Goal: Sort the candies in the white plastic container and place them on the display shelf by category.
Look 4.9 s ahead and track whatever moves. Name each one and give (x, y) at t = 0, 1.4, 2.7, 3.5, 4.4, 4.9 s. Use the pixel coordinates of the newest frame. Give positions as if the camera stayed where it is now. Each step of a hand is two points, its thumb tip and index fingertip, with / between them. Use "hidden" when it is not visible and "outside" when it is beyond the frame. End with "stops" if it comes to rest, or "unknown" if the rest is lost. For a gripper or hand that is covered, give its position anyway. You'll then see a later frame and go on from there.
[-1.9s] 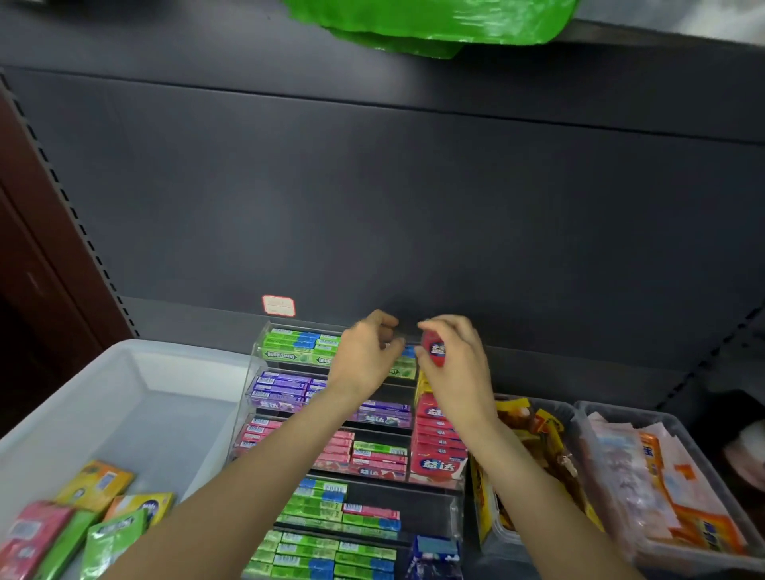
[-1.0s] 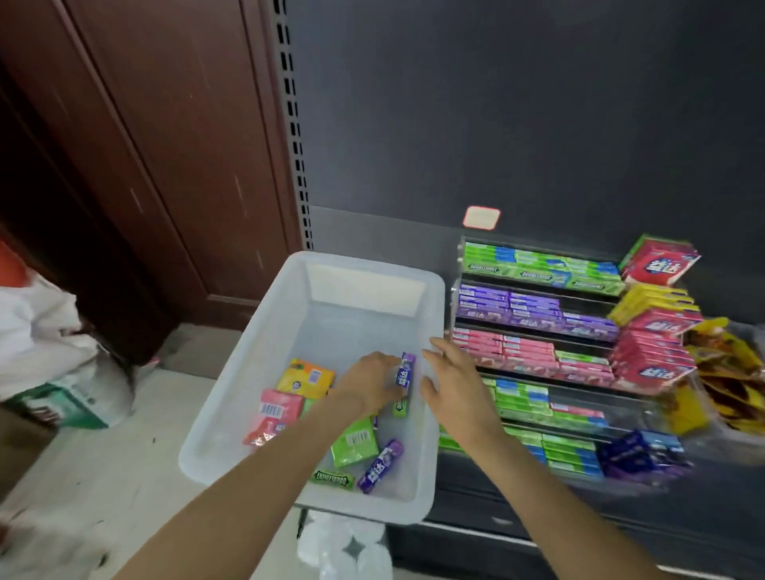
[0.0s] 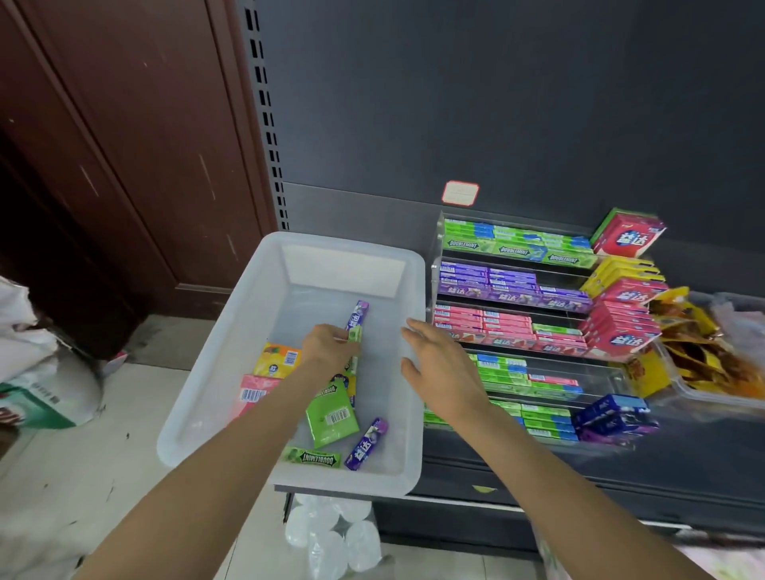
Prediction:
purple gum stick: (357, 316) (377, 308) (557, 282) stops
light green gum stick: (354, 340) (343, 296) (536, 259) (535, 261) (545, 263) (545, 263)
left hand: (356, 349)/(353, 340) (345, 301)/(344, 283) (528, 268)/(528, 245) (526, 272)/(526, 248) (534, 273)/(535, 251) (535, 273)/(535, 251)
right hand: (404, 352)/(401, 319) (390, 300)/(382, 300) (579, 286)/(563, 267) (580, 285)/(564, 266) (563, 297)/(549, 266) (561, 295)/(550, 267)

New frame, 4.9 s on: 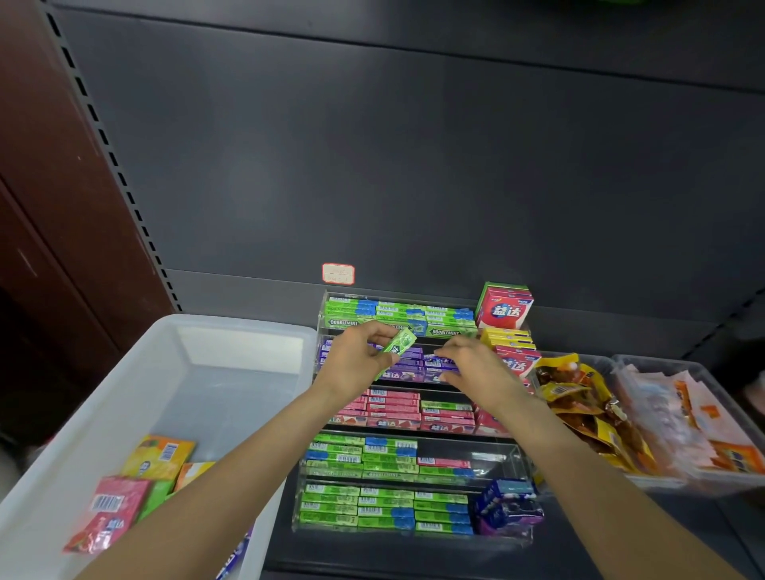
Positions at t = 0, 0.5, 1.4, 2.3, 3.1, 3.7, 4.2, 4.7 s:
light green gum stick: (400, 343) (402, 344) (398, 346) (400, 345) (395, 370) (450, 400) (438, 403) (450, 396)
left hand: (398, 352)/(399, 329) (399, 354)/(401, 329) (394, 354)/(397, 330) (396, 353)/(399, 330) (402, 368)/(392, 352) (405, 422)/(414, 393) (419, 407)/(430, 388) (413, 393)/(425, 387)
right hand: (439, 369)/(430, 340) (441, 370)/(434, 342) (457, 356)/(437, 343) (431, 373)/(427, 346) (431, 361)/(421, 348) (468, 410)/(458, 394) (480, 424)/(454, 391) (495, 405)/(502, 374)

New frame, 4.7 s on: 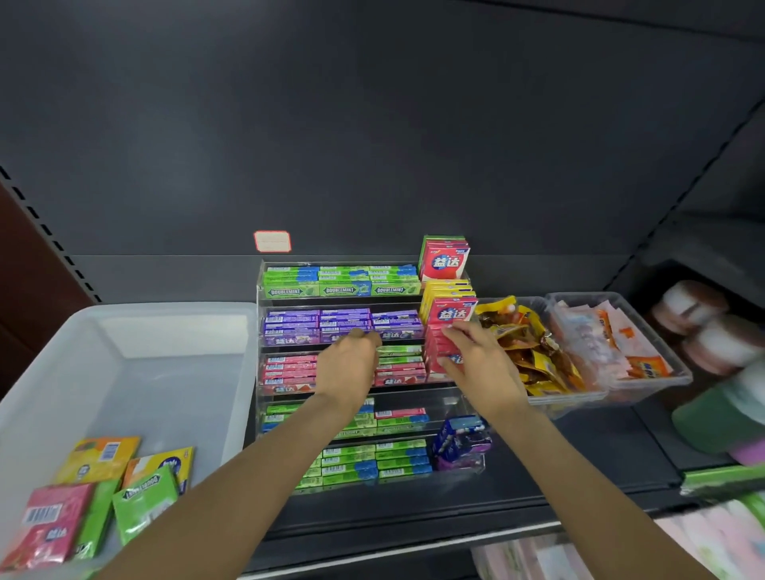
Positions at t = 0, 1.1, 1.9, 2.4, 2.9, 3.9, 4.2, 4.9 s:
pink flat gum pack: (45, 525) (45, 525) (43, 528) (50, 517) (44, 445) (103, 428) (195, 401) (385, 319)
green Doublemint flat pack: (146, 502) (146, 502) (146, 502) (146, 502) (146, 502) (159, 389) (230, 391) (412, 338)
left hand: (363, 352)/(374, 345) (281, 375)/(286, 357) outside outside (26, 461)/(38, 432) (107, 400)/(93, 410) (210, 372)/(214, 386) (398, 327)/(391, 316)
right hand: (441, 351)/(445, 322) (317, 369)/(309, 338) (47, 529)/(74, 487) (55, 521)/(81, 479) (66, 449)/(82, 431) (163, 396)/(161, 382) (225, 426)/(229, 387) (422, 333)/(430, 313)

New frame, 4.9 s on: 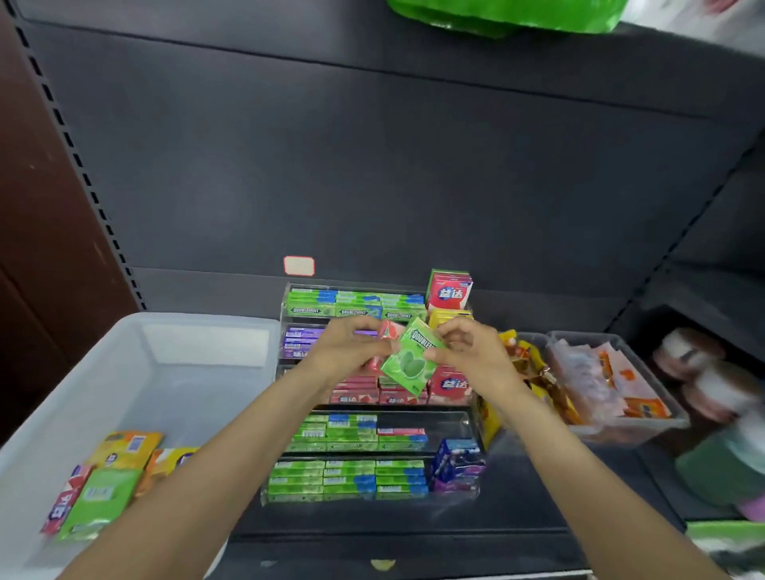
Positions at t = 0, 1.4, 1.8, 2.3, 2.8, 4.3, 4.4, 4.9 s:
pink flat gum pack: (390, 336) (407, 288) (420, 309) (453, 379) (457, 411) (449, 412) stops
green Doublemint flat pack: (414, 356) (445, 295) stops
left hand: (401, 344)/(395, 334) (398, 279)/(390, 275) (416, 297)/(410, 297) (429, 368)/(433, 361) (404, 442)/(420, 397) (358, 426)/(360, 393) (311, 431)/(314, 403) outside
right hand: (422, 353)/(430, 336) (456, 292)/(458, 279) (419, 338)/(415, 292) (457, 378)/(461, 357) (467, 406)/(463, 388) (393, 416)/(394, 394) (345, 416)/(344, 396) (107, 483)/(118, 443)

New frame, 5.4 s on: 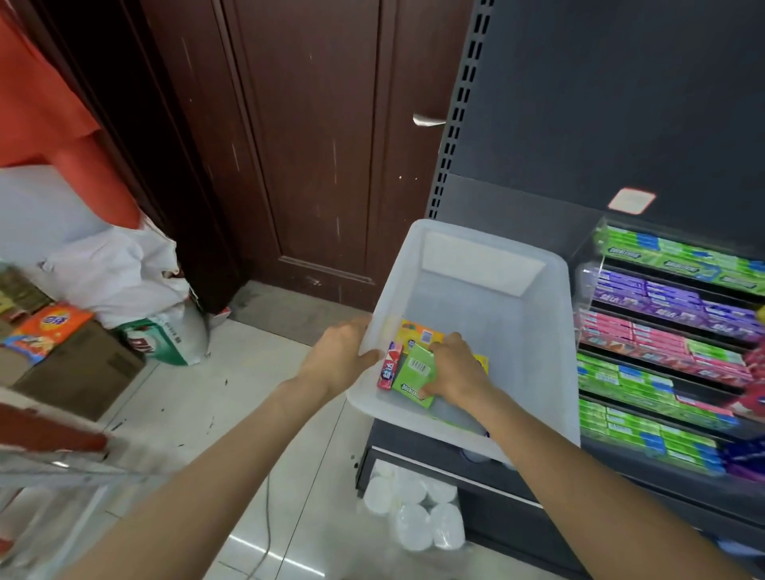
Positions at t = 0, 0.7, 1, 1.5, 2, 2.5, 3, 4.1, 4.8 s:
green Doublemint flat pack: (416, 374) (421, 324) (429, 318) (644, 337) outside outside outside outside outside
yellow flat gum pack: (480, 362) (460, 373) (473, 353) (736, 372) outside outside outside stops
left hand: (381, 349)/(376, 318) (407, 315)/(404, 314) (416, 303)/(414, 302) (628, 315)/(627, 306) (755, 345)/(738, 332) (755, 355)/(739, 341) outside outside (609, 347)/(598, 347)
right hand: (418, 391)/(428, 350) (463, 390)/(473, 355) (485, 356)/(489, 348) (751, 364)/(757, 354) outside outside outside outside (660, 370)/(643, 354)

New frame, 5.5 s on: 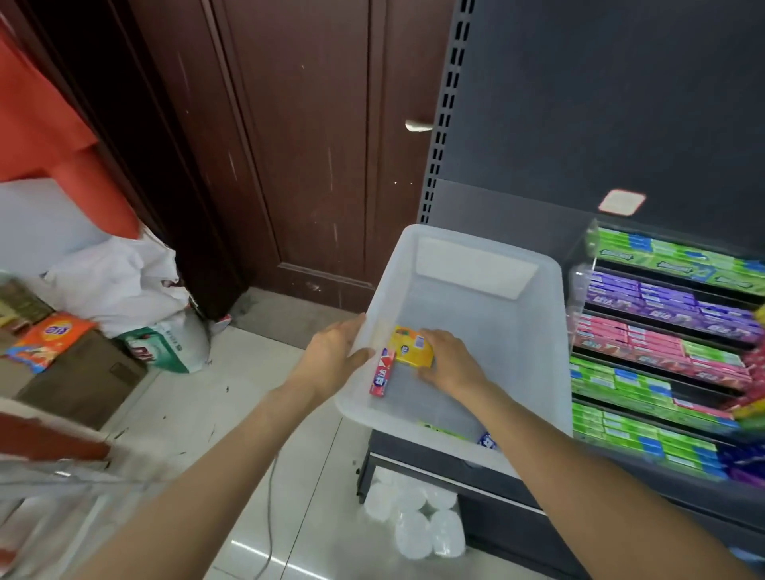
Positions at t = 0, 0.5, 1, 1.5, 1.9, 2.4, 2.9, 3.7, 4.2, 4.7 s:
yellow flat gum pack: (412, 348) (441, 328) (563, 342) (588, 360) (675, 364) outside outside outside outside outside
purple gum stick: (488, 440) (488, 440) (488, 440) (489, 414) (570, 327) outside outside outside outside outside
left hand: (371, 344)/(369, 311) (383, 323)/(382, 291) (492, 372)/(495, 360) (500, 411)/(491, 383) (563, 335)/(565, 314) (760, 359)/(759, 330) outside outside outside/(750, 343) outside/(762, 379)
right hand: (416, 374)/(418, 337) (454, 334)/(451, 336) (580, 345)/(581, 340) (613, 360)/(603, 358) (704, 366)/(704, 362) outside outside outside outside outside

